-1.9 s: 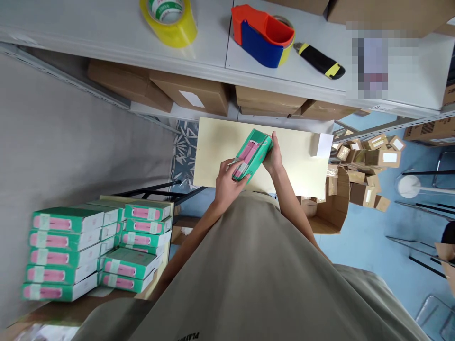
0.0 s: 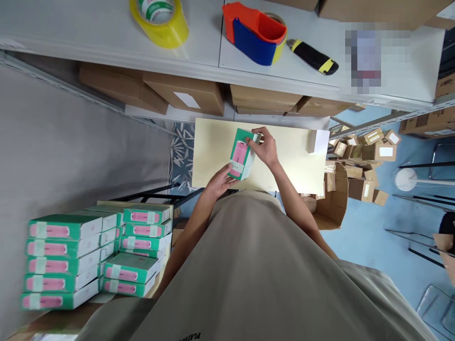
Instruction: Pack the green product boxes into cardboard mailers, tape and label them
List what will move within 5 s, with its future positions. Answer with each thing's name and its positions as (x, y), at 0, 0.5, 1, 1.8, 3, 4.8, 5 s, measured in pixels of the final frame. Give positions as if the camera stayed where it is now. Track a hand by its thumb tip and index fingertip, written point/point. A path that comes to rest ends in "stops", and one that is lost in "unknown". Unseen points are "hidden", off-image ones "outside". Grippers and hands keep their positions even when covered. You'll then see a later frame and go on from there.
green product box: (243, 154) (224, 168) (230, 155) (213, 174) (204, 139) stops
right hand: (244, 136)/(252, 133) (223, 189)/(216, 186) (234, 150)/(238, 140) (222, 173)/(217, 183) (211, 130)/(210, 121) outside outside

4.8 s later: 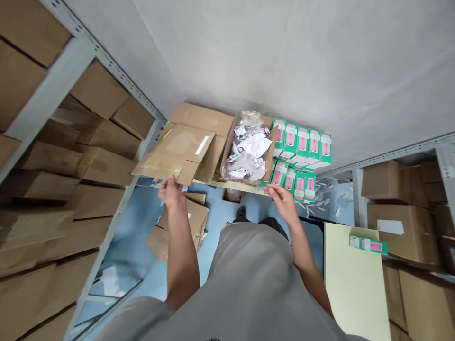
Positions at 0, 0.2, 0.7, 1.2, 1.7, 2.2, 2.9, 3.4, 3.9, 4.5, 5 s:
brown cardboard mailer: (174, 153) (198, 102) (409, 248) (414, 313) (402, 312) (407, 313) (414, 317) (397, 305) (406, 311) (394, 303) outside
left hand: (172, 167)/(168, 180) (190, 160)/(183, 168) (341, 214)/(331, 206) (373, 261)/(374, 256) (379, 271)/(373, 265) (374, 282)/(379, 271) (377, 282)/(384, 279) (376, 273)/(369, 260) (386, 279)/(374, 273) (375, 273)/(363, 263) outside
right hand: (270, 188)/(266, 186) (294, 188)/(290, 185) (388, 280)/(388, 277) (387, 327)/(384, 322) (387, 340)/(370, 320) (401, 331)/(380, 316) (403, 332)/(397, 329) (389, 322)/(372, 312) (398, 331)/(372, 297) (392, 319)/(365, 300) outside

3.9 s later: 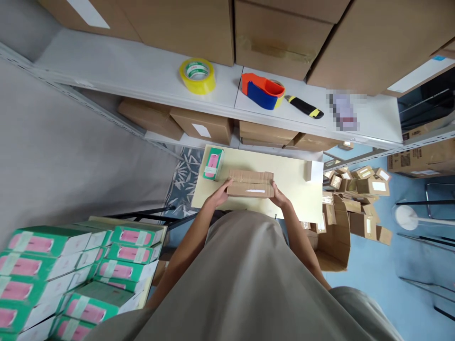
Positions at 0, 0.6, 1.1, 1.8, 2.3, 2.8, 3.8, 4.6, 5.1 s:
brown cardboard mailer: (250, 185) (251, 181) (250, 185) (250, 185) (250, 185) (250, 185) (250, 185) (242, 178) (251, 182)
orange and blue tape dispenser: (262, 91) (262, 91) (262, 91) (257, 157) (254, 180) (248, 192) (261, 171) (261, 177) (265, 177)
left hand: (234, 180)/(236, 178) (238, 175)/(234, 176) (244, 128)/(246, 125) (248, 177)/(247, 175) (245, 194)/(244, 192) (241, 179)/(237, 180) (223, 166)/(221, 170) (235, 174)/(234, 177) (245, 167)/(249, 163)
right hand: (274, 180)/(259, 180) (270, 176)/(264, 182) (268, 121)/(270, 109) (252, 168)/(255, 165) (246, 192)/(246, 186) (246, 201)/(252, 196) (256, 172)/(272, 174) (258, 181)/(267, 180) (261, 181)/(270, 181)

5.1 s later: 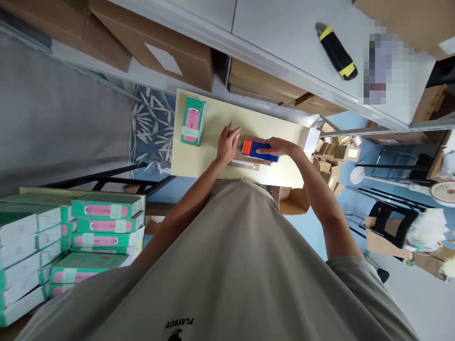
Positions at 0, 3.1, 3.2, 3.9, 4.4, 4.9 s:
brown cardboard mailer: (247, 159) (246, 154) (246, 154) (250, 148) (249, 146) (252, 144)
orange and blue tape dispenser: (260, 151) (286, 161) (286, 161) (286, 161) (286, 161) (282, 159)
left hand: (238, 135)/(240, 128) (226, 150)/(228, 149) (226, 143)/(227, 145) (237, 163)/(243, 149) (231, 160)/(224, 145) (240, 150)/(236, 139)
right hand: (255, 154)/(264, 154) (272, 151)/(265, 154) (276, 148)/(265, 152) (262, 152)/(269, 151) (271, 153)/(273, 150) (279, 163)/(279, 161)

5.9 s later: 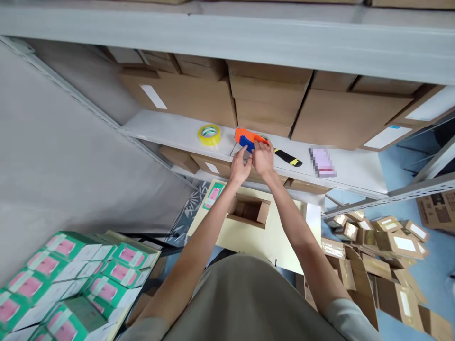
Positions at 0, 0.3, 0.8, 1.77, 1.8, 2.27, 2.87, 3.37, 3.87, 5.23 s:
brown cardboard mailer: (249, 209) (249, 209) (244, 216) (69, 311) (70, 310) (95, 292) (84, 296) (54, 311) stops
crumpled white paper: hidden hidden hidden outside outside outside outside outside (23, 335) outside
left hand: (250, 156)/(249, 149) (237, 179)/(229, 172) (228, 216)/(227, 216) outside/(70, 329) outside/(69, 330) outside outside outside/(33, 315) (23, 330)/(52, 316) outside
right hand: (251, 148)/(250, 139) (261, 168)/(262, 157) (260, 217)/(265, 212) (103, 269)/(127, 259) (102, 269)/(127, 258) (98, 270)/(124, 256) (72, 278)/(97, 257) (28, 327)/(32, 315) (55, 318)/(68, 311) outside/(6, 335)

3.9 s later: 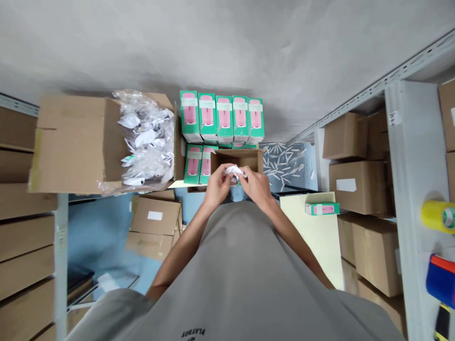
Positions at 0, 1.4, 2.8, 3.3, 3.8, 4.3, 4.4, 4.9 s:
green product box: (323, 209) (323, 209) (323, 209) (323, 209) (323, 209) (329, 211) (333, 214) (337, 258)
brown cardboard mailer: (237, 161) (237, 161) (268, 188) (313, 248) (321, 254) (322, 255) (321, 256) (317, 258)
crumpled white paper: (235, 173) (214, 171) (251, 178) (301, 229) (316, 241) (313, 238) (313, 238) hidden
crumpled white paper: hidden (142, 130) (274, 182) (314, 248) (326, 261) (327, 262) (327, 262) hidden
left hand: (238, 171)/(235, 167) (142, 133)/(151, 128) (239, 180)/(237, 179) (299, 227)/(297, 227) (319, 230)/(314, 226) (323, 220)/(320, 213) (325, 220)/(322, 213) (325, 253)/(338, 248)
right hand: (237, 173)/(237, 172) (225, 177)/(229, 159) (289, 210)/(286, 210) (318, 277)/(314, 275) (326, 283)/(320, 279) (325, 283)/(321, 279) (325, 285)/(322, 281) (327, 274)/(326, 265)

